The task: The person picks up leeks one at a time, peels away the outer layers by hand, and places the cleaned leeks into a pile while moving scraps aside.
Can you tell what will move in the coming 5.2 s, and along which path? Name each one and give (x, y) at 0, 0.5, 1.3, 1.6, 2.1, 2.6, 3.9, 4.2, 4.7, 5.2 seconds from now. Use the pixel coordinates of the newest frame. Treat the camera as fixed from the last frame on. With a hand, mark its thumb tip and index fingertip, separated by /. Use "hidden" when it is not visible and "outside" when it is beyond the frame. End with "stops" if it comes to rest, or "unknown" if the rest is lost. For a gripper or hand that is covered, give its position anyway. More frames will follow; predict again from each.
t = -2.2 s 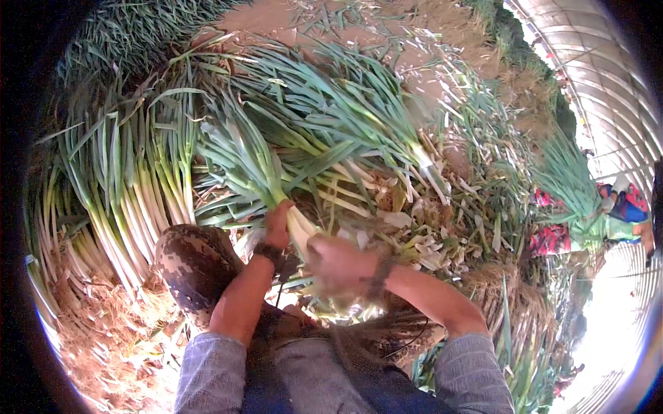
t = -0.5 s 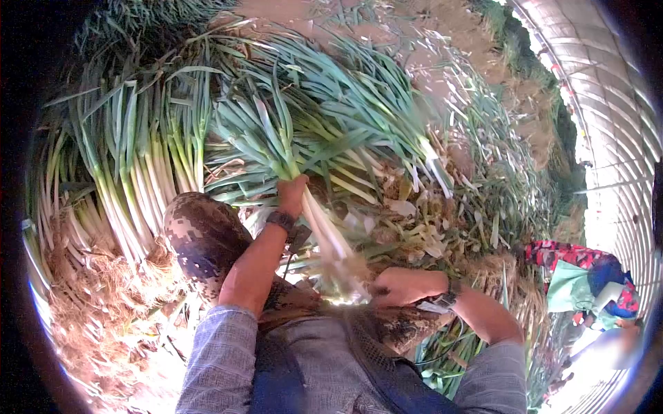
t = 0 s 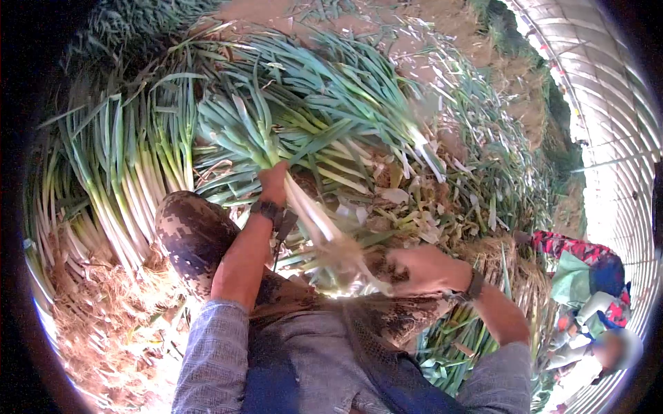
bunch of leeks: (271, 164) (267, 157) (210, 45) (64, 91) (85, 208) (83, 203) (91, 194) stops
bunch of leeks: (326, 160) (326, 160) (326, 160) (326, 160) (326, 160) (326, 160) (326, 160) (312, 150) (308, 159) (375, 148)
left hand: (285, 158)/(285, 165) (280, 153)/(281, 156) (229, 38)/(228, 47) (76, 82)/(75, 85) (100, 216)/(90, 205) (98, 212)/(80, 217) (194, 173)/(192, 177) (195, 174)/(194, 177) (199, 172)/(198, 170) (218, 159)/(219, 152)
right hand: (398, 295)/(393, 280) (398, 305)/(385, 289) (374, 243)/(370, 237) (373, 252)/(374, 246) (370, 238)/(369, 232) (348, 185)/(349, 170) (351, 159)/(356, 144) (348, 164)/(352, 145) (345, 172)/(347, 157) (436, 156)/(427, 135)

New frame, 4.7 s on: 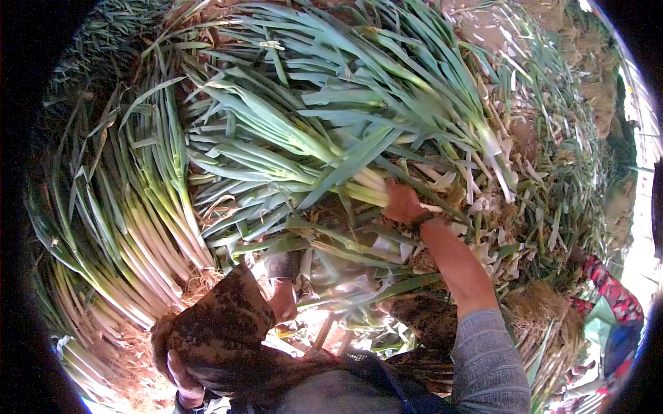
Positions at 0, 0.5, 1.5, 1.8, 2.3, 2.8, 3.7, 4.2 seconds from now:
bunch of leeks: (337, 174) (430, 194) (382, 237) (362, 210) (351, 229) (324, 203) (327, 194) (322, 192)
left hand: (170, 351)/(170, 321) (179, 356)/(177, 328) (408, 289)/(415, 260) (367, 239)/(378, 227) (366, 273)/(379, 270) (338, 235)/(355, 225) (338, 231)/(344, 217) (326, 226)/(334, 217)
right hand: (385, 208)/(390, 180) (519, 232)/(514, 196) (406, 357)/(424, 315) (482, 387)/(486, 359) (426, 369)/(425, 336) (476, 381)/(495, 355) (518, 346)/(536, 330) (376, 413)/(374, 394)

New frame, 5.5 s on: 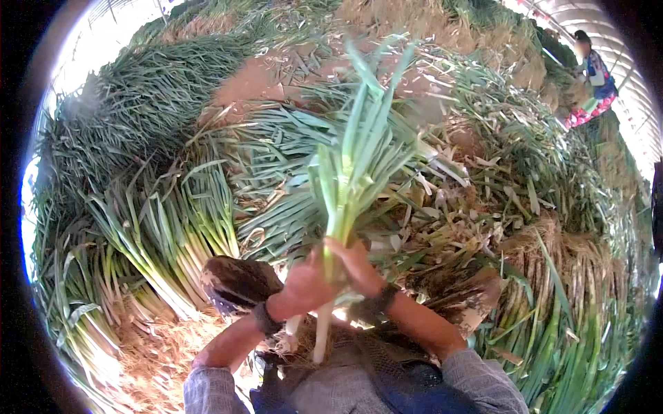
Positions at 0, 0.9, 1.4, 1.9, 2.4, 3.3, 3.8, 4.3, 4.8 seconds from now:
bunch of leeks: (337, 233) (371, 252) (108, 199) (152, 283) (148, 246) (142, 253) stops
bunch of leeks: (415, 146) (415, 146) (415, 146) (415, 146) (415, 146) (415, 146) (416, 145) (412, 157) (433, 163)
small bunch of thin leeks: hidden hidden hidden hidden hidden hidden (394, 159) (394, 148) (371, 145)
left hand: (347, 281)/(323, 244) (354, 318)/(346, 293) (115, 219)/(106, 204) (163, 289)/(147, 287) (161, 244)/(158, 245) (334, 156)/(343, 162) (341, 166)/(345, 172) (358, 158)/(361, 164) (388, 175)/(390, 178)
right hand: (325, 237)/(321, 236) (371, 247)/(370, 241) (291, 239)/(289, 220) (365, 268)/(365, 265) (371, 286)/(371, 281) (415, 199)/(420, 200) (429, 147)/(432, 138) (418, 163)/(424, 153) (436, 167)/(439, 162)

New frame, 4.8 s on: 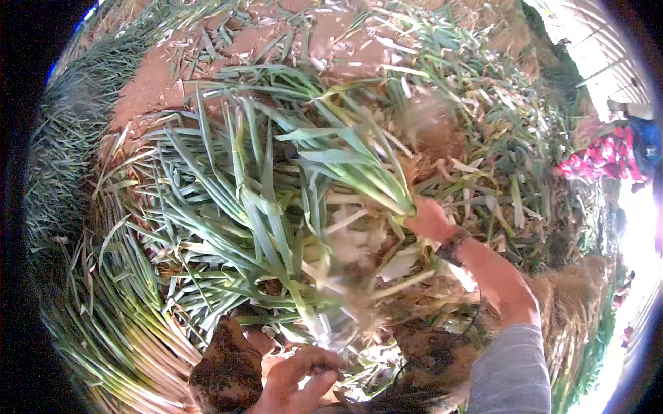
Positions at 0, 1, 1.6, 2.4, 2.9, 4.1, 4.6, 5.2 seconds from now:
bunch of leeks: (399, 202) (326, 357) (259, 357) (313, 392) (315, 365) (251, 398) (255, 399) (165, 337)
long green leek leaf: hidden (374, 236) (467, 238) (456, 296) stops
left hand: (332, 380)/(335, 367) (353, 397)/(354, 313) (255, 368)/(255, 329) (323, 400)/(328, 371) (316, 385)/(318, 352) outside/(254, 401) outside/(254, 396) (131, 383)/(140, 355)
right hand: (405, 219)/(409, 204) (349, 401)/(357, 373) (523, 322)/(552, 287) (349, 413)/(353, 402) (351, 389)/(357, 366) outside/(344, 413) (304, 412)/(302, 401) (486, 322)/(480, 317)

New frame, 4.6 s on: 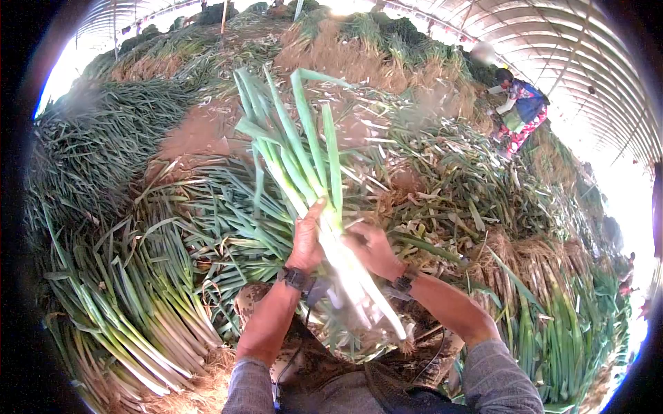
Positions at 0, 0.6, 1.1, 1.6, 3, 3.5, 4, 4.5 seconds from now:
bunch of leeks: (323, 217) (283, 188) (286, 205) (294, 203) (259, 203) (270, 210) (271, 204) (274, 205)
left hand: (322, 199)/(330, 196) (269, 180)/(285, 171) (262, 180)/(278, 180) (301, 194)/(307, 199) (269, 193)/(263, 198) (278, 196)/(271, 200) (274, 188)/(279, 194) (275, 191)/(275, 195)
right hand: (346, 235)/(345, 231) (436, 217)/(434, 221) (378, 266)/(375, 247) (335, 256)/(334, 239) (347, 329)/(343, 327) (327, 277)/(327, 270) (376, 292)/(369, 274) (350, 337)/(339, 324)

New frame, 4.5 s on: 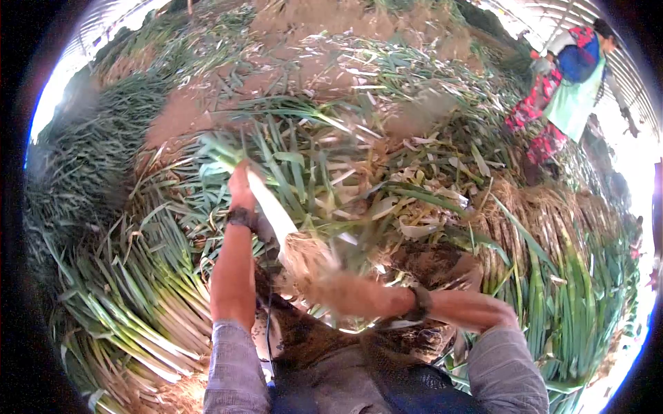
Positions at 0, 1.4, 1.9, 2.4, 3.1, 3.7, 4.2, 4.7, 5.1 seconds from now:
bunch of leeks: (245, 171) (221, 196) (225, 195) (229, 204) (270, 218) (287, 228) (259, 215) (256, 217) (249, 215)
small bunch of thin leeks: hidden (279, 213) (279, 213) (279, 213) (279, 213) (279, 213) (279, 213) (299, 223) (296, 208)
broken pale leek stalk: hidden hidden (298, 213) (295, 193) hidden hidden (305, 174) stops
left hand: (243, 156)/(244, 160) (226, 189)/(232, 191) (228, 190)/(235, 191) (237, 193)/(240, 197) (275, 208)/(279, 212) (299, 228)/(299, 226) (266, 210)/(273, 214) (267, 215)/(274, 217) (259, 208)/(266, 211)
right hand: (325, 310)/(318, 294) (342, 244)/(337, 237) (313, 236)/(313, 233) (324, 215)/(320, 210) (309, 282)/(307, 264) (327, 171)/(334, 148) (343, 240)/(342, 237) (316, 262)/(321, 262) (318, 257)/(321, 254)

